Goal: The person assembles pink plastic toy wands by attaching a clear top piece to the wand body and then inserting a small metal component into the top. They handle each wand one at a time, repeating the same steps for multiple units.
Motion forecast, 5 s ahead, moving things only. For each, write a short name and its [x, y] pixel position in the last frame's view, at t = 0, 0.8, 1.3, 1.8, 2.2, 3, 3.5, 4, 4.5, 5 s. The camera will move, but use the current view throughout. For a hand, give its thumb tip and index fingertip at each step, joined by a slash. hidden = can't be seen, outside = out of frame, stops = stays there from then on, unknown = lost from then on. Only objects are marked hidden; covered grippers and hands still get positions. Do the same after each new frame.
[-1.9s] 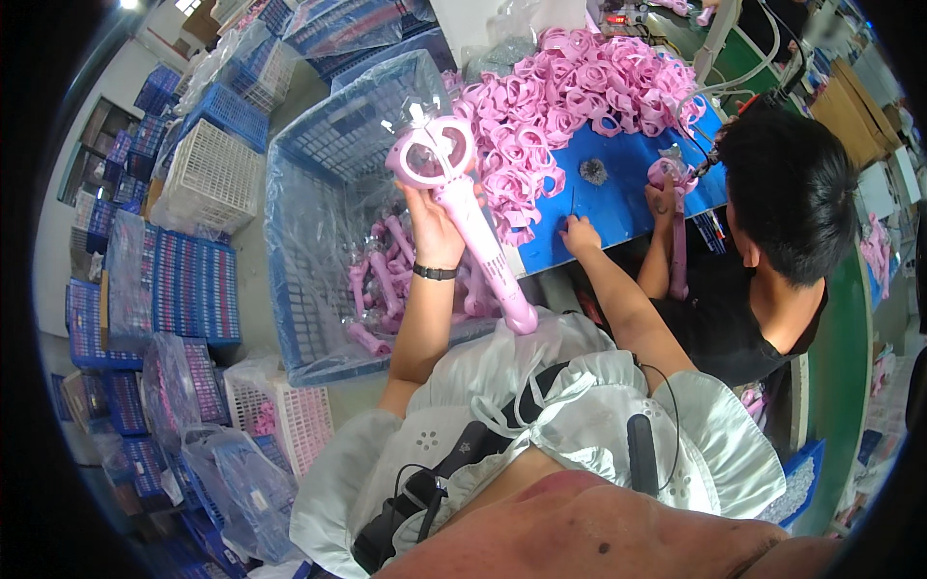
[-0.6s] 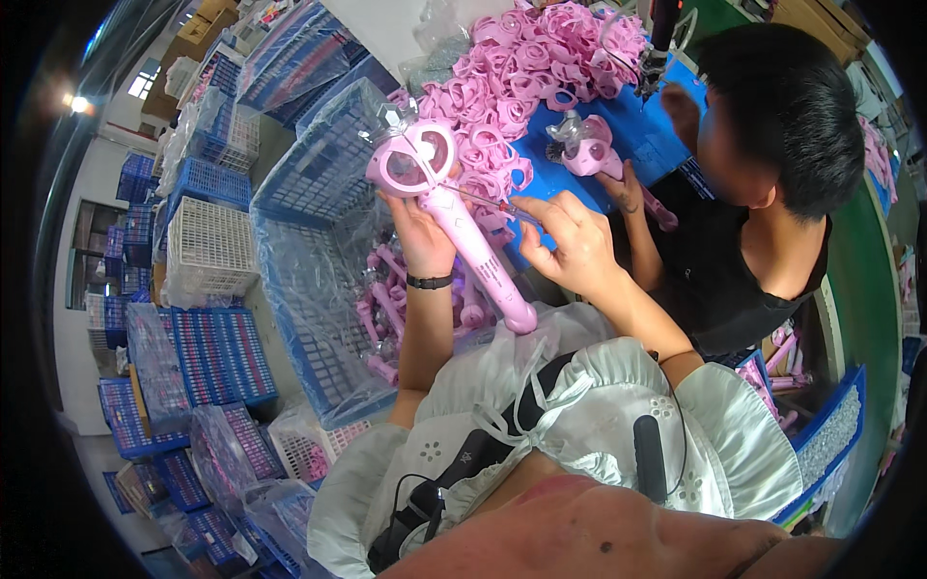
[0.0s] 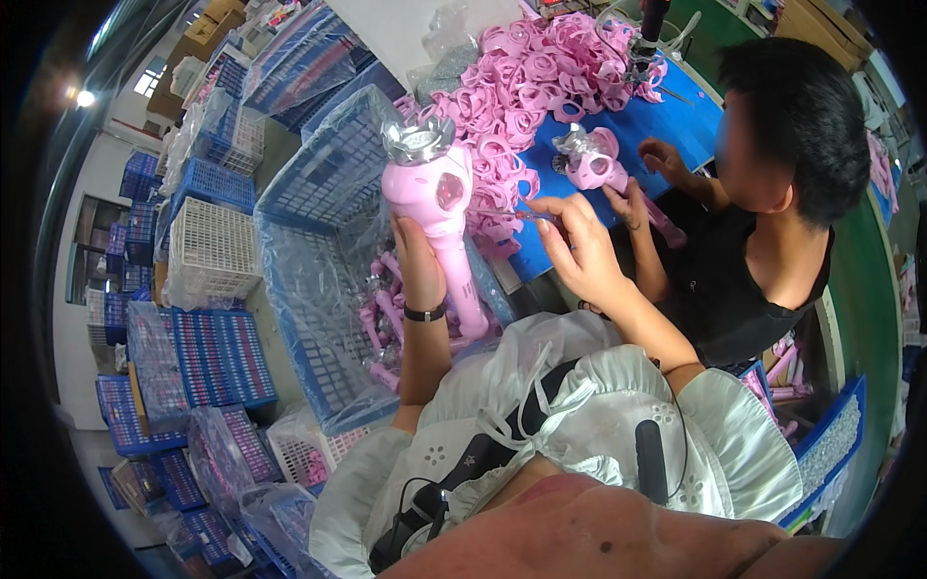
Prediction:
pink toy wand with silver crown: [445, 243] [481, 269] [486, 272] [464, 263] [472, 241] [445, 233] [432, 262] [433, 271] [409, 277] [438, 268]
small thin screwdriver: [516, 214] [537, 281] [539, 286] [567, 247] [537, 207] hidden hidden [458, 251] [447, 247] [480, 236]
left hand: [401, 217]/[404, 185] [477, 266]/[451, 235] [484, 272]/[463, 239] [429, 225]/[476, 222] [467, 210]/[505, 209] [380, 183]/[417, 168] [403, 191]/[414, 188] [417, 206]/[423, 202] [377, 214]/[397, 206] [399, 214]/[421, 202]
right hand: [543, 230]/[533, 211] [552, 288]/[551, 281] [558, 286]/[550, 298] [573, 258]/[570, 251] [542, 231]/[533, 219] [461, 298]/[476, 239] [467, 270]/[458, 257] [473, 270]/[465, 256] [458, 268]/[450, 248] [494, 258]/[501, 225]

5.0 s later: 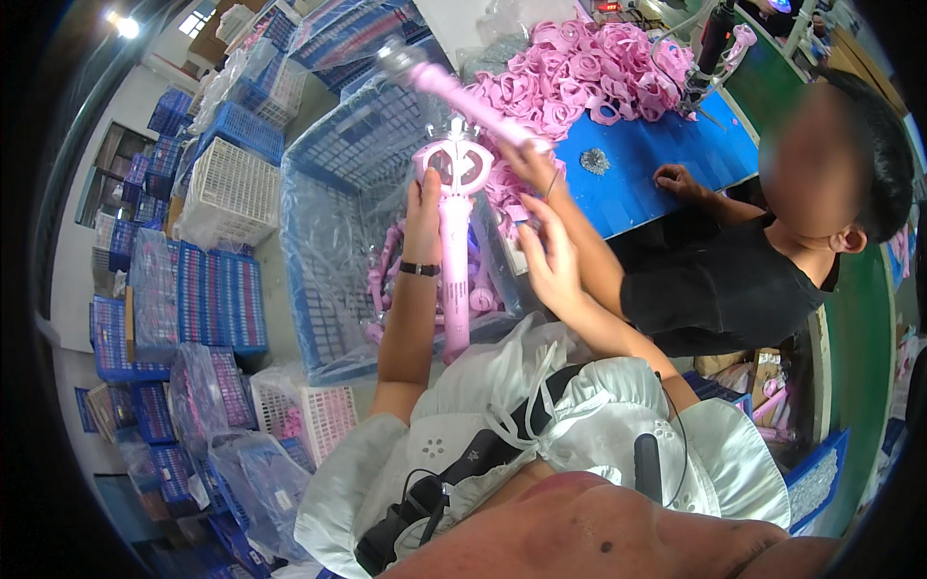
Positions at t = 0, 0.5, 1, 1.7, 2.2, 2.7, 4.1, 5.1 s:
pink toy wand with silver crown: [455, 232] [486, 222] [498, 199] [542, 209] [549, 217] [534, 234] [499, 259] [502, 258]
small thin screwdriver: [503, 205] [534, 201] hidden hidden hidden [572, 244] [540, 250] [542, 250]
left hand: [428, 172]/[451, 166] [470, 167]/[478, 158] [465, 138]/[461, 133] [511, 173]/[494, 143] [516, 180]/[496, 144] [474, 206]/[486, 193] [451, 244]/[471, 231] [453, 243]/[481, 229]
right hand: [512, 227]/[524, 198] [558, 204]/[544, 203] [498, 253]/[519, 211] [543, 259]/[541, 239] [551, 264]/[553, 241] [568, 289]/[565, 248] [549, 292]/[538, 260] [553, 295]/[540, 259]

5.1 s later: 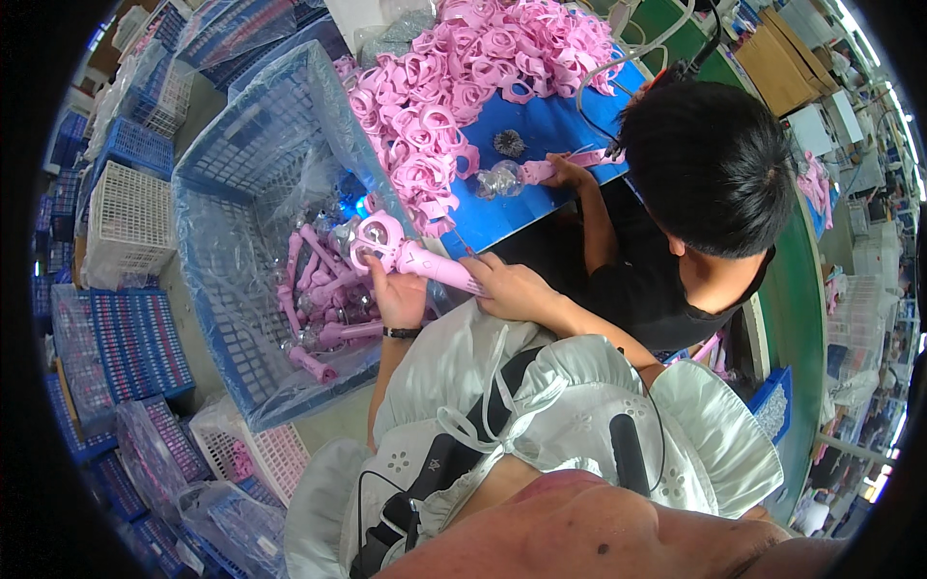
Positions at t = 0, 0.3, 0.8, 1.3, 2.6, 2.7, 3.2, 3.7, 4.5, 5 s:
pink toy wand with silver crown: [426, 263] [458, 222] [478, 197] [476, 197] [449, 201] [449, 202] [452, 203] [455, 205] [449, 202] [439, 201]
small thin screwdriver: [468, 249] hidden hidden hidden [476, 190] [477, 188] [475, 180] [475, 148] [483, 201] [504, 194]
left hand: [370, 255]/[397, 234] [405, 196]/[424, 197] [443, 151]/[452, 161] [415, 146]/[432, 156] [418, 168]/[424, 172] [418, 169]/[424, 173] [423, 171]/[425, 172] [433, 172]/[433, 172] [419, 173]/[427, 167] [446, 174]/[448, 176]
right hand: [486, 295]/[467, 259] [499, 279]/[496, 236] [494, 253]/[508, 214] [481, 246]/[487, 216] [489, 210]/[489, 193] [490, 202]/[490, 189] [494, 191]/[491, 180] [481, 162]/[482, 160] [461, 231]/[469, 200] [505, 203]/[502, 187]

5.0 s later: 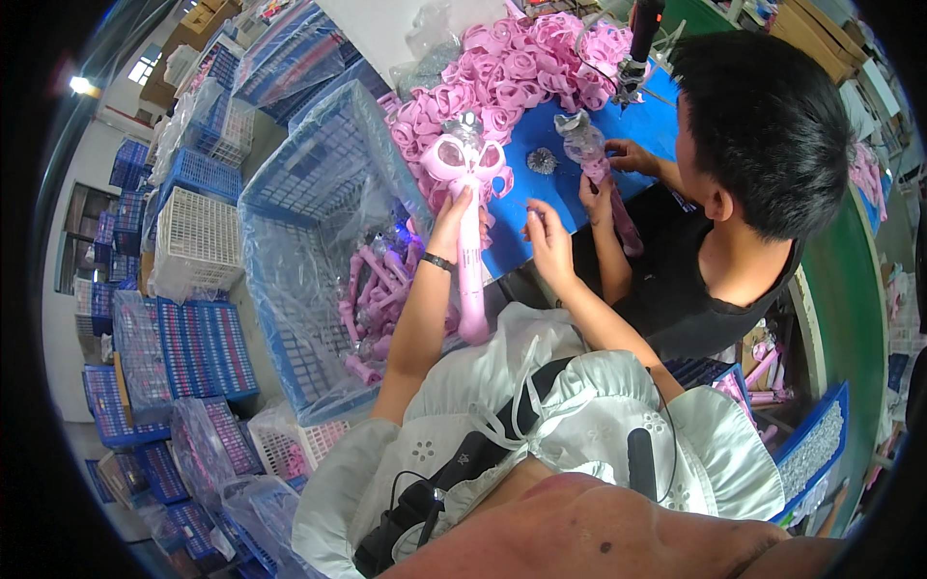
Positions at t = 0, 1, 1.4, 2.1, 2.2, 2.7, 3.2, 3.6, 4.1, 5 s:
pink toy wand with silver crown: [469, 220] [470, 223] [462, 231] [471, 241] [473, 242] [471, 241] [425, 300] [402, 323] [349, 339] [352, 416]
small thin screwdriver: [529, 210] [502, 173] [537, 184] [534, 200] [533, 195] [501, 203] [527, 265] [557, 188] [540, 185] [540, 185]
left hand: [473, 195]/[478, 196] [478, 194]/[464, 181] [479, 200]/[446, 176] [491, 212]/[469, 189] [492, 213]/[475, 194] [490, 225]/[448, 190] [430, 289]/[402, 272] [404, 319]/[381, 301] [317, 332]/[344, 317] [313, 441]/[313, 392]
right hand: [529, 218]/[527, 204] [507, 176]/[510, 164] [548, 182]/[548, 182] [538, 201]/[544, 196] [539, 197]/[543, 192] [503, 211]/[504, 199] [533, 245]/[533, 240] [543, 199]/[553, 191] [511, 287]/[512, 280] [454, 418]/[434, 386]

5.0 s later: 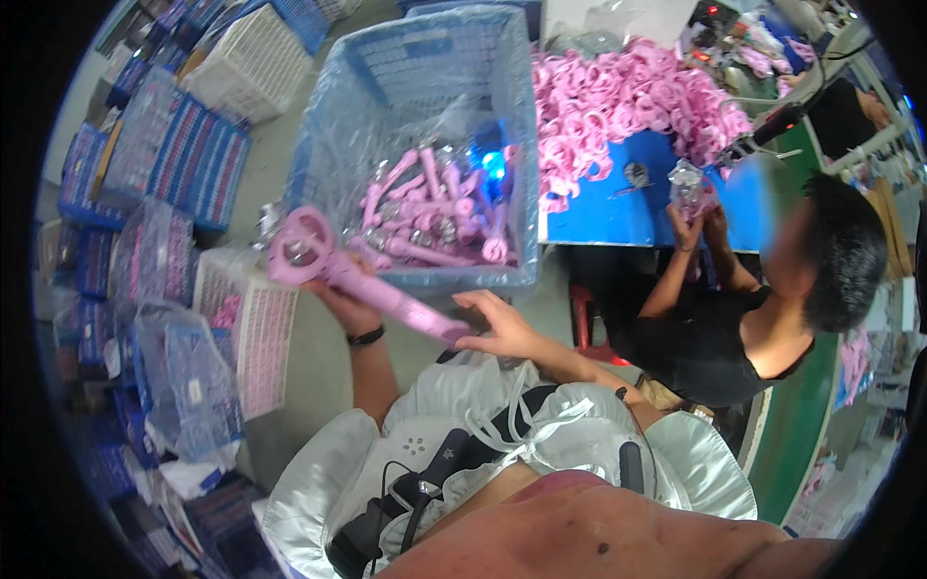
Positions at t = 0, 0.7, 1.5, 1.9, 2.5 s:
pink toy wand with silver crown: [362, 285] [319, 287] [344, 233] [364, 208] [402, 199]
left hand: [302, 290]/[332, 241] [316, 293]/[316, 272] [279, 338]/[285, 336] [262, 229]/[274, 225] [287, 233]/[298, 231]
right hand: [462, 340]/[460, 300] [374, 355]/[376, 329] [379, 302]/[390, 277] [380, 285]/[395, 267] [386, 274]/[408, 262]

